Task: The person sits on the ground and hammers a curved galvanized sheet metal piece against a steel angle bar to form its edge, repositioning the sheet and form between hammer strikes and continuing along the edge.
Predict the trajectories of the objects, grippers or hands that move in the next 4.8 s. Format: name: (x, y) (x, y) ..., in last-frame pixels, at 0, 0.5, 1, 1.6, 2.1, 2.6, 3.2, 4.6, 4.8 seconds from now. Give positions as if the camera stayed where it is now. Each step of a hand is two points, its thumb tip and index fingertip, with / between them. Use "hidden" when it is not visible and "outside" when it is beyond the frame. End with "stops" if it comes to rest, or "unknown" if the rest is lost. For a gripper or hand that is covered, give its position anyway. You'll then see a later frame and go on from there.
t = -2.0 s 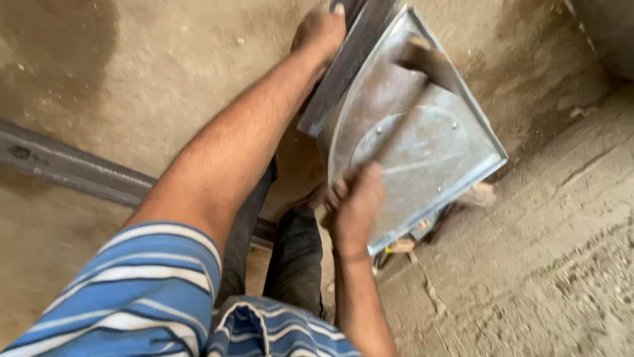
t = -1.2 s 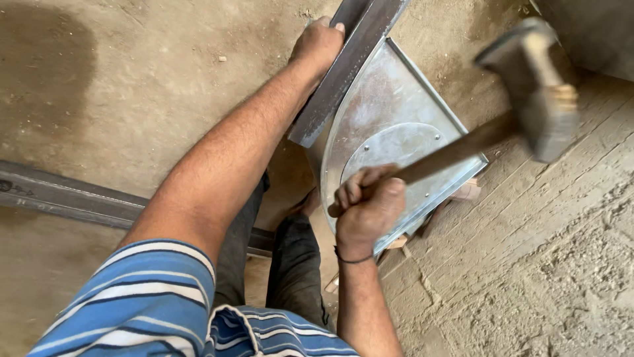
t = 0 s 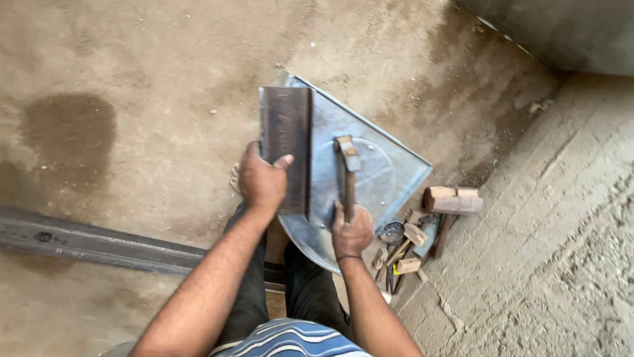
wooden-handled steel hammer: (349, 178) (336, 169) (343, 167) (364, 162) hidden hidden (614, 78) (559, 33) (559, 24)
short dark steel angle bar: (286, 149) (318, 175) (299, 174) (322, 194) (332, 200) stops
quarter-round galvanized sheet metal container: (345, 174) (349, 178) (346, 179) (336, 176) stops
left hand: (291, 158)/(264, 146) (280, 148)/(258, 140) (286, 146)/(258, 137) (303, 173)/(256, 174) unknown
right hand: (337, 203)/(347, 214) (328, 197)/(342, 208) (331, 195)/(344, 206) (378, 193)/(383, 186) unknown

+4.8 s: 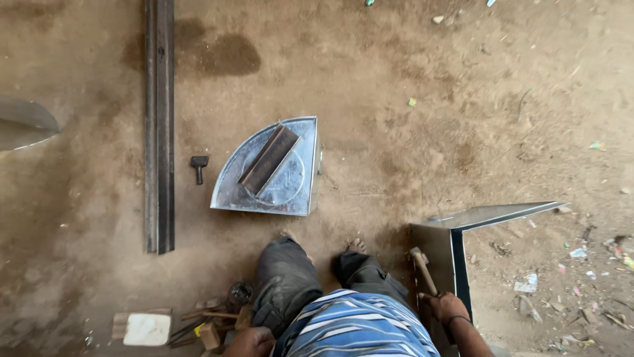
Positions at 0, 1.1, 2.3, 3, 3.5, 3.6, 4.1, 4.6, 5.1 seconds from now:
wooden-handled steel hammer: (426, 276) (303, 198) (340, 186) (379, 195) (321, 191) (352, 196) (351, 212) (326, 214) (381, 240)
short dark steel angle bar: (268, 161) (266, 173) (294, 159) (291, 159) (289, 159) (292, 160) (290, 163) (291, 175) (289, 178)
quarter-round galvanized sheet metal container: (271, 172) (271, 172) (292, 163) (297, 162) (299, 162) (300, 161) (298, 165) (297, 165) (294, 168)
left hand: (275, 337)/(273, 340) (259, 179)/(239, 178) (296, 176)/(276, 158) (292, 179)/(276, 163) (291, 179)/(273, 161) (292, 178)/(274, 160) (291, 183)/(272, 164) (289, 192)/(271, 171) (289, 198)/(267, 179)
right hand: (421, 294)/(432, 304) (312, 219)/(321, 227) (341, 201)/(341, 206) (355, 195)/(345, 200) (324, 203)/(320, 211) (340, 207)/(331, 217) (333, 214)/(324, 224) (331, 224)/(324, 237) (350, 244)/(336, 249)

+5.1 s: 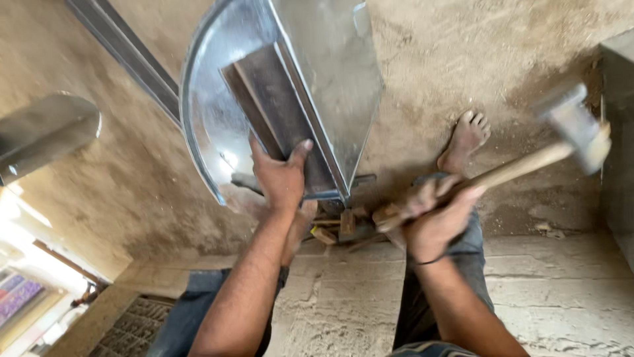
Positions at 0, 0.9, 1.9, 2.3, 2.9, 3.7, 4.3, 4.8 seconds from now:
wooden-handled steel hammer: (520, 167) (446, 158) (422, 123) (538, 133) (446, 84) (515, 93) (437, 57) (410, 57)
short dark steel angle bar: (281, 121) (284, 127) (281, 117) (276, 113) (272, 106) (268, 100) (272, 102) (271, 96)
quarter-round galvanized sheet metal container: (279, 99) (274, 94) (272, 94) (269, 101) (271, 94) (266, 104) (266, 97) (263, 107)
left hand: (308, 142)/(257, 125) (311, 150)/(261, 127) (308, 141)/(259, 117) (306, 136)/(254, 113) (300, 127)/(245, 103) (299, 125)/(249, 104) (296, 123)/(244, 98) (298, 121)/(245, 98)
right hand: (446, 190)/(419, 203) (434, 181)/(416, 202) (423, 154)/(408, 179) (459, 154)/(430, 166) (427, 120)/(413, 142) (468, 108)/(427, 121) (429, 104)/(400, 130) (424, 89)/(395, 122)

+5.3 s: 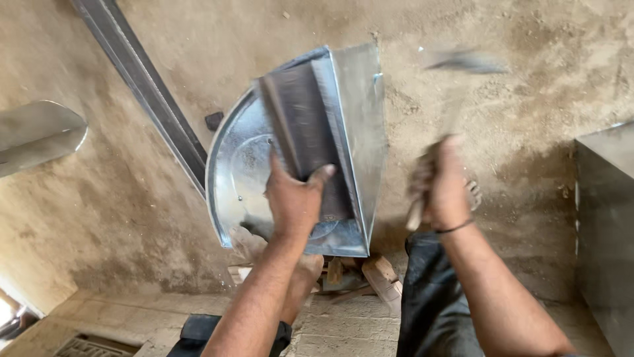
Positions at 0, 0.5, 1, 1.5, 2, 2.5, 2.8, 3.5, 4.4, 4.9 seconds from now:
wooden-handled steel hammer: (449, 119) (520, 128) (408, 95) (436, 93) (419, 74) (416, 71) (437, 90) (481, 148) (442, 235) (440, 274)
short dark steel angle bar: (305, 144) (313, 139) (311, 142) (310, 137) (306, 135) (304, 134) (303, 135) (306, 141) (317, 174) (330, 188)
quarter-round galvanized sheet metal container: (295, 157) (287, 159) (284, 161) (287, 159) (292, 148) (296, 148) (294, 148) (294, 156) (293, 163) (294, 191)
left hand: (330, 169)/(279, 136) (334, 168)/(287, 137) (334, 169)/(280, 137) (333, 167)/(281, 137) (332, 166)/(279, 133) (331, 165)/(277, 134) (330, 165)/(279, 136) (332, 170)/(277, 137) (340, 211)/(288, 171) (341, 217)/(289, 175)
right hand: (457, 140)/(430, 168) (509, 144)/(463, 160) (421, 120)/(411, 152) (437, 106)/(411, 131) (414, 103)/(394, 134) (412, 106)/(398, 141) (432, 130)/(411, 159) (459, 184)/(431, 201) (441, 260)/(422, 281) (448, 283)/(429, 301)

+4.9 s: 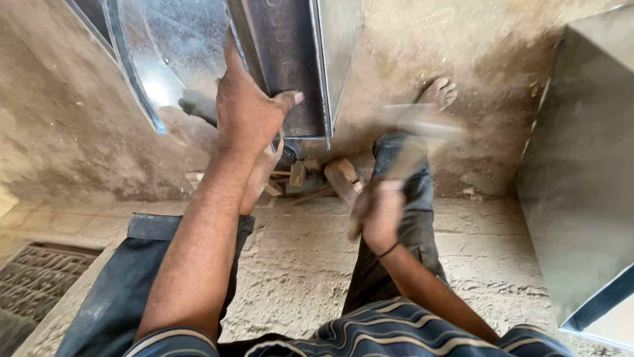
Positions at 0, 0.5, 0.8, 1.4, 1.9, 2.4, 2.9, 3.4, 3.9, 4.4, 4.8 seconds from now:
wooden-handled steel hammer: (401, 164) (400, 160) (370, 176) (415, 106) outside outside outside outside outside (228, 81) (226, 87)
short dark steel angle bar: (284, 55) (278, 33) (279, 33) (266, 24) (271, 23) (270, 17) (268, 18) (271, 26) (243, 16) (253, 88) (249, 77)
quarter-round galvanized sheet metal container: (236, 55) (225, 33) (226, 31) (243, 28) (240, 26) (248, 23) (267, 33) (279, 29) (258, 6) outside outside
left hand: (298, 95)/(229, 31) (299, 97)/(227, 22) (283, 67)/(227, 27) (246, 44)/outside (250, 45)/(225, 3) (254, 42)/outside (262, 52)/outside (273, 52)/outside (258, 47)/outside (230, 103)/(240, 84) (216, 94)/(228, 65)
right hand: (408, 171)/(387, 190) (395, 188)/(373, 205) (377, 199)/(368, 226) (377, 140)/(374, 141) outside/(333, 20) outside outside outside outside (247, 101)/(242, 80) (264, 114)/(274, 112)

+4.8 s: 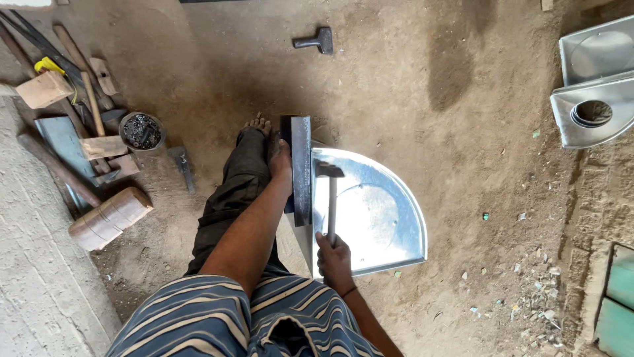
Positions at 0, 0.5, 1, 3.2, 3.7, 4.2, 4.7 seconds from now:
wooden-handled steel hammer: (332, 203) (325, 209) (317, 209) (464, 221) (534, 297) outside outside
short dark steel angle bar: (296, 171) (297, 169) (293, 169) (292, 193) (294, 206) (293, 212) (294, 222)
left hand: (282, 133)/(299, 147) (281, 135)/(295, 146) (279, 137)/(296, 146) (282, 159)/(291, 164) (285, 173)/(295, 184) (286, 178)/(296, 185) (288, 188)/(299, 198)
right hand: (319, 233)/(325, 244) (336, 242)/(339, 234) (309, 240)/(315, 253) (400, 245)/(384, 246) (442, 276)/(432, 276) (451, 313)/(438, 305) (431, 317)/(411, 314)

